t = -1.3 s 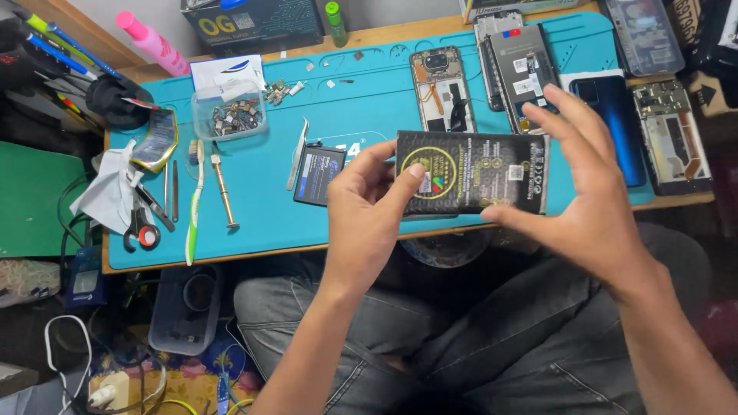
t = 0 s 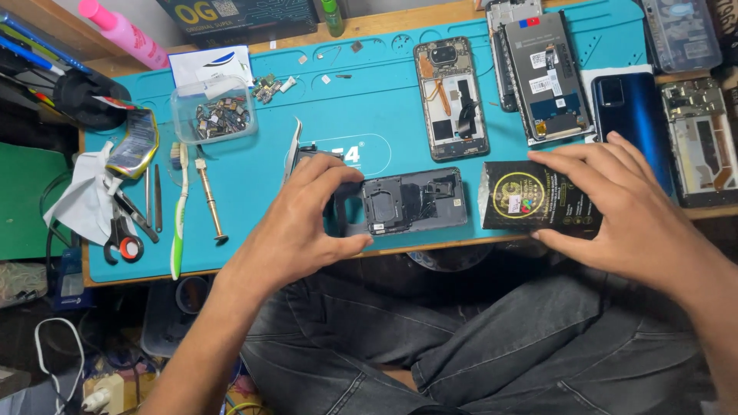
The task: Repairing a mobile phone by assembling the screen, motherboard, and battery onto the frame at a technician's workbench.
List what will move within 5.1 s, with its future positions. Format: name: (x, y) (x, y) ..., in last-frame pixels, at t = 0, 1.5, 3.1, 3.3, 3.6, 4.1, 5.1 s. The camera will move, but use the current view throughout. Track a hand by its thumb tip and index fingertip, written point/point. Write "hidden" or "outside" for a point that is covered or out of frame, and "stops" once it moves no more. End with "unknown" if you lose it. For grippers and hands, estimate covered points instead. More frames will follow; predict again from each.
black and gold screen package: (540, 197) (523, 192) outside outside hidden hidden hidden
left hand: (367, 240)/(363, 182) (412, 216)/(407, 181) unknown
right hand: (541, 241)/(534, 156) (497, 234)/(539, 155) outside outside outside (459, 208)/(453, 155) (438, 114)/(454, 56)

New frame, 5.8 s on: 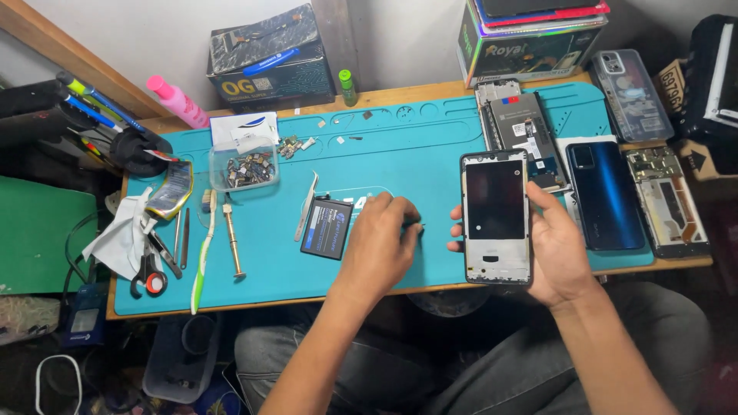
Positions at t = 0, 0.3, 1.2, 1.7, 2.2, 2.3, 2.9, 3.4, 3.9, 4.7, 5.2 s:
black and silver phone midframe: (496, 217) (487, 200) (488, 202) (493, 209) (496, 211) (496, 210) (496, 207) (497, 207) stops
left hand: (413, 226)/(412, 223) (411, 221)/(411, 225) (429, 211)/(433, 205) (446, 218)/(444, 213) (444, 226)/(445, 222) (440, 227)/(443, 226) (437, 229)/(441, 225) (437, 230)/(439, 222) (433, 216)/(438, 210) (445, 223)/(449, 227) (444, 229)/(452, 237)
right hand: (526, 184)/(469, 183) (506, 177)/(454, 182) (463, 214)/(448, 199) (460, 226)/(455, 209) (458, 225)/(459, 220) (457, 225)/(458, 223) (455, 219)/(456, 215) (455, 220)/(457, 216) (456, 223)/(459, 216) (460, 216)/(462, 202) (459, 214)/(462, 213)

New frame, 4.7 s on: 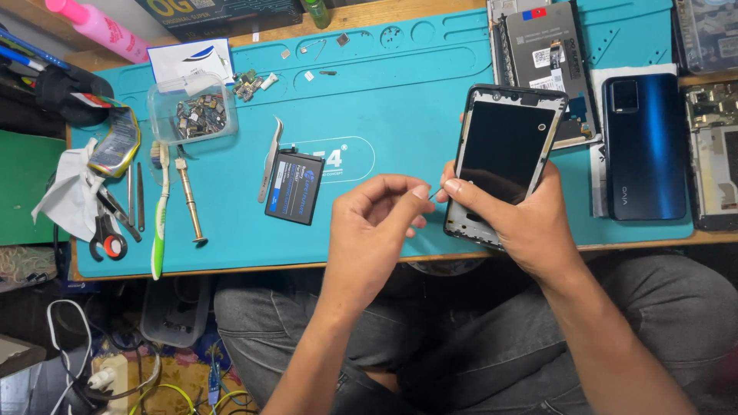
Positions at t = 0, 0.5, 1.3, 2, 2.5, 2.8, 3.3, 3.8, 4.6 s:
black and silver phone midframe: (503, 167) (503, 167) (501, 167) (506, 166) (469, 187) (459, 205) (461, 205) (462, 209) (464, 214)
thin black strip: (435, 194) (437, 193) (436, 192) (435, 185) (427, 173) (429, 168) (433, 170) (435, 169) (442, 156)
left hand: (426, 188)/(432, 192) (426, 194)/(435, 204) (426, 195)/(438, 202) (422, 192)/(428, 195) (406, 186)/(410, 187) (408, 178)/(412, 175) (413, 178)/(417, 177) (413, 177)/(417, 176) (425, 156)/(428, 151)
right hand: (446, 179)/(452, 160) (446, 176)/(451, 174) (444, 178)/(451, 168) (447, 174)/(454, 171) (473, 167)/(463, 129) (478, 165)/(457, 130) (468, 165)/(447, 127) (470, 172)/(449, 132) (470, 176)/(450, 137)

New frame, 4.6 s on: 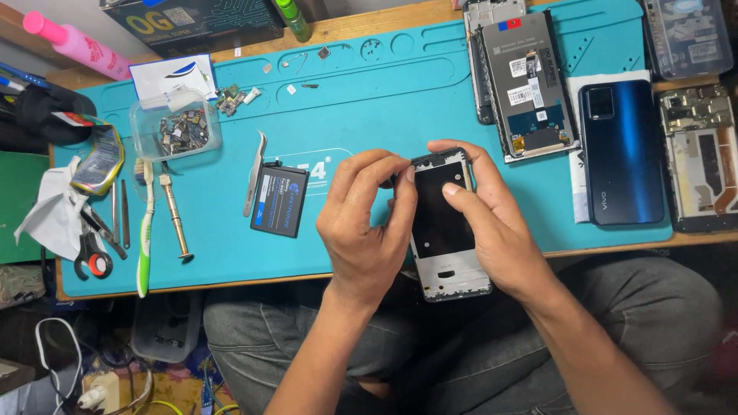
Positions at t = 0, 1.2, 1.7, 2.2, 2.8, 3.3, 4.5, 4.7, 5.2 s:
black and silver phone midframe: (446, 224) (453, 235) (454, 233) (428, 200) (416, 196) (418, 196) (424, 202) (424, 205) (428, 213)
left hand: (404, 169)/(405, 164) (423, 175)/(426, 178) (418, 180)/(424, 170) (388, 139)/(390, 131) (388, 136)/(390, 126) (393, 134)/(392, 129) (383, 134)/(392, 133) (382, 136)/(390, 137) (375, 142)/(381, 139)
right hand: (450, 187)/(430, 148) (459, 165)/(433, 172) (458, 164)/(437, 172) (422, 125)/(405, 134) (420, 121)/(398, 120) (420, 123)/(397, 124) (431, 140)/(412, 142) (437, 129)/(404, 135) (462, 141)/(426, 134)

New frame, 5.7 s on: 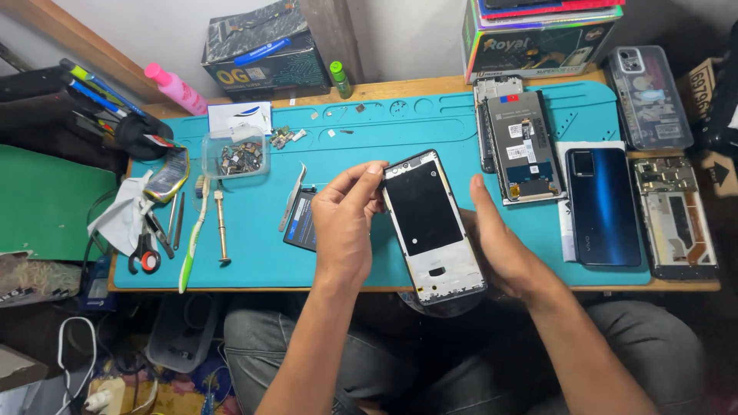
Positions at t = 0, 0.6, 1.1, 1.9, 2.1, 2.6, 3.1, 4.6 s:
black and silver phone midframe: (431, 227) (443, 236) (438, 229) (437, 208) (436, 212) (432, 218) (428, 220) (424, 217)
yellow and silver glue tube: (167, 175) (167, 175) (167, 175) (163, 175) (149, 182) (375, 219) (385, 216) (394, 205)
small white glue cap: hidden hidden hidden hidden (112, 220) (305, 263) (309, 246) (210, 237)
left hand: (383, 168)/(387, 163) (401, 181)/(404, 178) (353, 203)/(360, 212) (150, 212)/(139, 202) (128, 218)/(124, 212) (326, 253)/(320, 246) (327, 240)/(328, 233) (250, 227)/(240, 223)
right hand: (474, 174)/(422, 208) (451, 185)/(403, 201) (458, 177)/(407, 196) (452, 177)/(421, 166) (446, 185)/(421, 172) (443, 203)/(421, 195) (423, 212)/(424, 200) (406, 217)/(416, 189)

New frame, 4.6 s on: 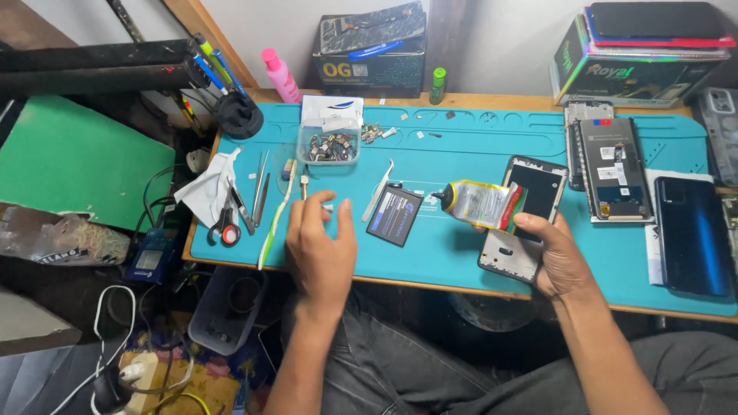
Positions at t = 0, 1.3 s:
black and silver phone midframe: (522, 219) (542, 218)
yellow and silver glue tube: (483, 205) (513, 198)
left hand: (351, 207)/(343, 201) (534, 213)/(505, 179)
right hand: (506, 216)/(514, 192) (526, 195)/(523, 182)

